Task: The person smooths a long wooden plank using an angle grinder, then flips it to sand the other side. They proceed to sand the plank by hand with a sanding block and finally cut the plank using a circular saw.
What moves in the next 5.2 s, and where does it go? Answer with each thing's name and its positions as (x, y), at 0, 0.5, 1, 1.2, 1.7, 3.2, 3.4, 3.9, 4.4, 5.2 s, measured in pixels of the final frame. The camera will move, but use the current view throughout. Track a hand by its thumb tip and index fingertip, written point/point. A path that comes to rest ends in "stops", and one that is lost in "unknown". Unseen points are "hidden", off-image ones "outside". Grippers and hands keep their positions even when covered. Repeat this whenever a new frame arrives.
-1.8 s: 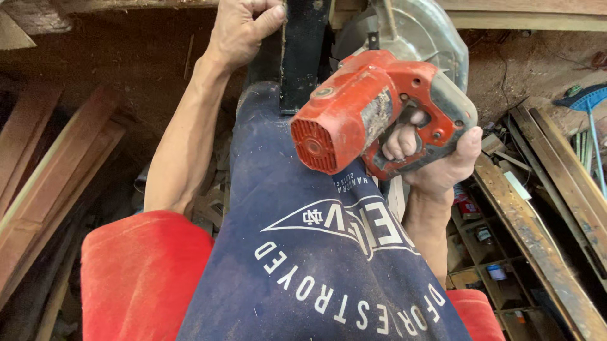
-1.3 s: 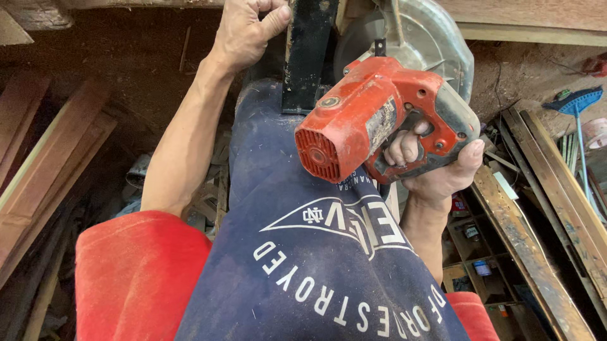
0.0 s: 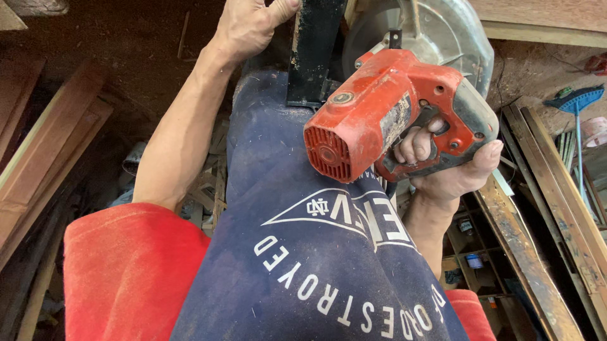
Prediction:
red circular saw: (400, 91) (401, 91) (400, 91) (400, 91) (399, 88) (399, 87) (399, 86) (399, 86) (408, 74) (414, 63)
left hand: outside/(297, 4) outside/(293, 8) (299, 2)/(291, 6) (299, 0)/(293, 8) outside/(297, 1) (295, 3)/(291, 29) (294, 3)/(290, 31) (294, 10)/(296, 29) outside/(294, 23) outside/(295, 20)
right hand: (507, 150)/(435, 134) (507, 149)/(434, 133) (509, 149)/(435, 137) (510, 148)/(435, 135) (476, 147)/(433, 129) (440, 151)/(438, 126) (439, 150)/(439, 125) (439, 149)/(440, 123) (447, 143)/(452, 114) (456, 128)/(465, 98)

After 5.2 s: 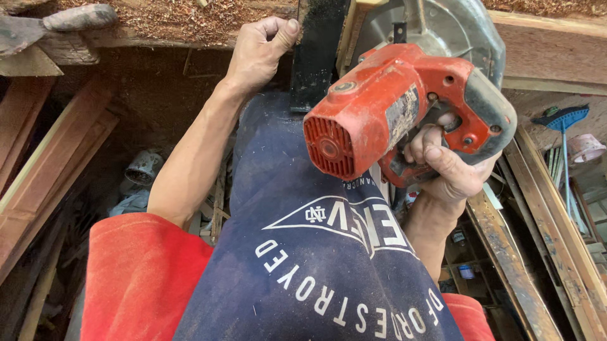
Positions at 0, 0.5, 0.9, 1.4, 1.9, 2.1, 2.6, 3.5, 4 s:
red circular saw: (403, 87) (418, 77) (413, 121) (468, 189) (435, 191) (428, 183) (423, 190) (431, 226) (452, 228)
long reddish wooden plank: (552, 55) (552, 55) (552, 55) (518, 116) (582, 90) (584, 121) (537, 92) (501, 100) (531, 66)
left hand: (297, 24)/(296, 42) (293, 12)/(293, 34) unknown
right hand: (439, 148)/(447, 121) (454, 129)/(459, 100) (464, 125)/(468, 105) (442, 207)/(454, 199) (432, 194)/(439, 188) (425, 186)/(429, 180) (420, 192)/(425, 191) (426, 231)/(430, 230) (443, 235)/(445, 234)

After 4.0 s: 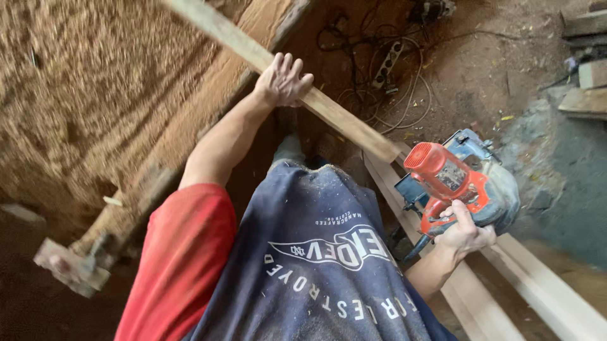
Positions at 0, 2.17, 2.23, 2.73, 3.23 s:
red circular saw: (457, 184) (360, 118) (361, 122) (329, 150) (205, 196)
long reddish wooden plank: (270, 66) (230, 69) (225, 76) (237, 63) hidden
left hand: (299, 102)/(301, 78) (264, 74)/(239, 40) (251, 95)/(224, 63) (201, 183)/(189, 183) (174, 188)/(185, 183)
right hand: (458, 201)/(461, 199) (368, 136)/(376, 127) (369, 139)/(376, 129) (336, 165)/(337, 147) (191, 223)/(186, 202)

